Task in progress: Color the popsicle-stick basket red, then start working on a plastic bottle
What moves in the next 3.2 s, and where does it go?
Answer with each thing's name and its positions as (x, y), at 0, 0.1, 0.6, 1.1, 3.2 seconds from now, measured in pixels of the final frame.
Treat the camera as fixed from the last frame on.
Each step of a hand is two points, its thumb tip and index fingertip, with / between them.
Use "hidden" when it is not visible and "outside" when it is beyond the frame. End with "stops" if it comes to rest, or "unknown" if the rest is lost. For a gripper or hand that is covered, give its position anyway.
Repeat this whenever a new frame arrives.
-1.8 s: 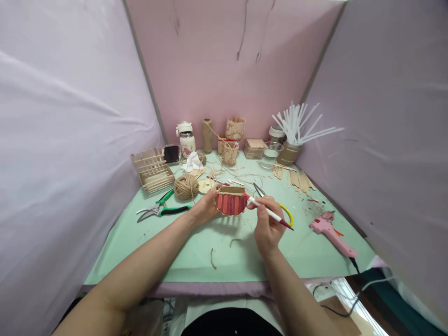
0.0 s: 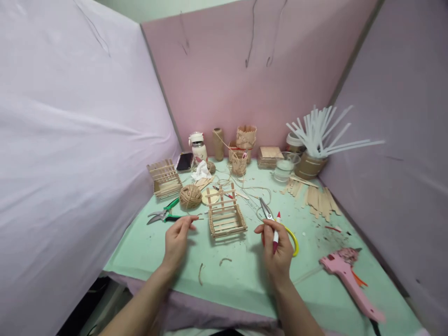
red and white marker: (277, 233) (273, 236) (268, 248) (262, 251) (258, 263)
left hand: (191, 215)/(193, 225) (193, 223)/(193, 231) (219, 249)/(211, 217) (216, 236)/(218, 225) unknown
right hand: (266, 225)/(261, 222) (263, 227)/(257, 223) (257, 237)/(253, 235) (253, 241)/(247, 238) (248, 255)/(241, 254)

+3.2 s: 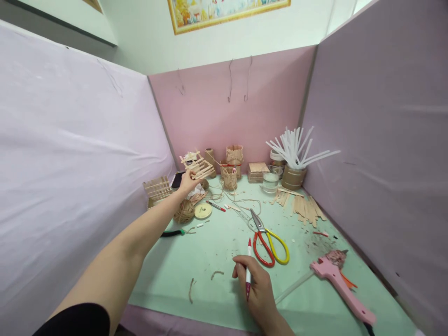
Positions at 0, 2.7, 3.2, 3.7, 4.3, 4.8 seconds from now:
red and white marker: (249, 271) (242, 257) (239, 256) (236, 254) (226, 203) (226, 206)
right hand: (238, 263)/(232, 262) (307, 253)/(307, 261) unknown

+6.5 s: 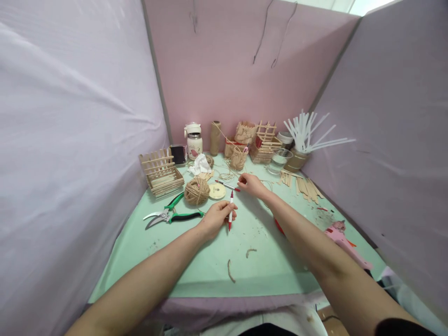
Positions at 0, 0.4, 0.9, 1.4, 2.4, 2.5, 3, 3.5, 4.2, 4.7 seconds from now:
red and white marker: (231, 211) (234, 214) (233, 216) (231, 217) (233, 213) (231, 212) (229, 212) (229, 211) (254, 140) (241, 151)
small white marker cap: (239, 182) (242, 188) (241, 191) (236, 198) (237, 199) (234, 197) (227, 196) (221, 197) (246, 141) hidden
red and yellow scissors: (279, 224) (279, 224) (279, 224) (279, 224) (279, 224) (279, 224) (281, 220) (289, 190) (288, 199) (288, 199)
left hand: (239, 202)/(235, 209) (244, 206)/(240, 212) (243, 205)/(240, 213) (242, 205)/(237, 213) (238, 206)/(233, 220) (234, 203)/(231, 217) (229, 205)/(228, 217) (228, 203)/(226, 213) (230, 203)/(235, 206) (231, 203)/(235, 207)
right hand: (237, 184)/(238, 186) (241, 185)/(241, 183) (239, 189)/(240, 188) (235, 194)/(237, 194) (238, 207)/(234, 195) (247, 216)/(247, 196) (286, 225)/(283, 220) (274, 195)/(270, 194) (257, 137)/(254, 139) (244, 157)/(241, 156)

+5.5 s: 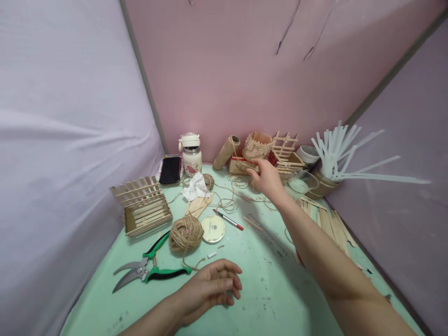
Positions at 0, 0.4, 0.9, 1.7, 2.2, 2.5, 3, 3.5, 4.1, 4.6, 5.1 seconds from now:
red and white marker: (263, 171) (270, 171) (270, 171) (270, 171) (269, 169) (268, 168) (269, 167) (269, 168) (269, 229) (266, 267) (266, 255)
wide white marker cap: hidden hidden hidden (252, 228) (266, 239) (270, 243) (272, 242) (273, 242) (300, 231) (291, 236) (281, 245)
left hand: (236, 282)/(239, 273) (240, 293)/(242, 279) (246, 310)/(247, 288) (264, 285)/(265, 280) (268, 169)/(262, 166) (267, 169)/(261, 164) (268, 167)/(262, 163) (268, 165)/(266, 163) (288, 214)/(273, 220) (301, 254)/(274, 254) (293, 250)/(266, 244)
right hand: (249, 169)/(249, 162) (219, 158)/(222, 147) (225, 164)/(225, 150) (249, 231)/(244, 227) (268, 240)/(259, 236) (271, 245)/(263, 240) (273, 244)/(264, 239) (276, 243)/(267, 238) (308, 230)/(296, 225) (297, 232)/(287, 229) (286, 239)/(278, 241)

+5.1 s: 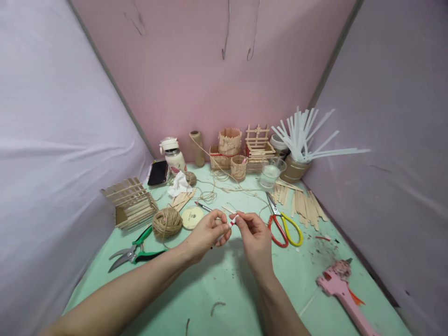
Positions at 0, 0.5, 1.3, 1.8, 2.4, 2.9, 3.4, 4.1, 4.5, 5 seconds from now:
red and white marker: (224, 231) (227, 161) (244, 161) stops
wide white marker cap: (234, 220) (227, 149) hidden hidden hidden hidden hidden hidden hidden hidden
plain popsicle-stick basket: (130, 203) (130, 203) (130, 203) (130, 203) (130, 203) (132, 202) (133, 188) stops
large twine ball: (167, 224) (167, 224) (167, 224) (167, 224) (167, 224) (167, 224) (167, 224) (154, 208) (193, 156) (195, 167)
left hand: (238, 221)/(225, 222) (228, 157)/(230, 155) (248, 195)/(249, 194) (217, 252)/(216, 256) (176, 251)/(172, 232) (132, 225)/(137, 221) (147, 200)/(149, 194) (163, 212)/(147, 194) (192, 166)/(188, 145) (177, 189)/(175, 185)
right hand: (235, 214)/(234, 218) (252, 210)/(252, 204) (260, 207)/(259, 210) (265, 233)/(267, 228) (225, 236)/(228, 236) (185, 230)/(185, 234) (185, 210)/(183, 214) (200, 222)/(197, 222) (199, 240)/(197, 239) (198, 210)/(194, 208)

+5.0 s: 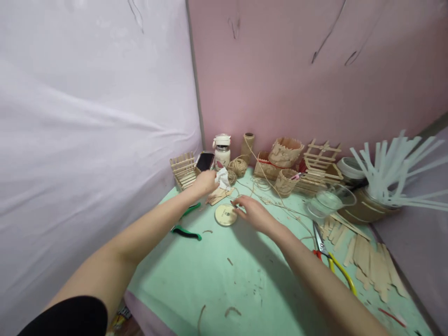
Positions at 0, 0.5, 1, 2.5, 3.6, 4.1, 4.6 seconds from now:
crumpled white tissue: (223, 178) (225, 176) (223, 179) (235, 277) outside outside outside
small bunch of popsicle sticks: (219, 195) (213, 192) (208, 189) stops
long twine scrap: (201, 318) (201, 318) (201, 318) (201, 318) (301, 327) (303, 325) hidden
short twine scrap: (232, 309) (232, 309) (232, 309) (232, 309) (313, 309) (310, 306) hidden
right hand: (235, 208)/(230, 205) (229, 184)/(224, 182) (231, 175)/(226, 172) (236, 268)/(240, 275) outside outside outside

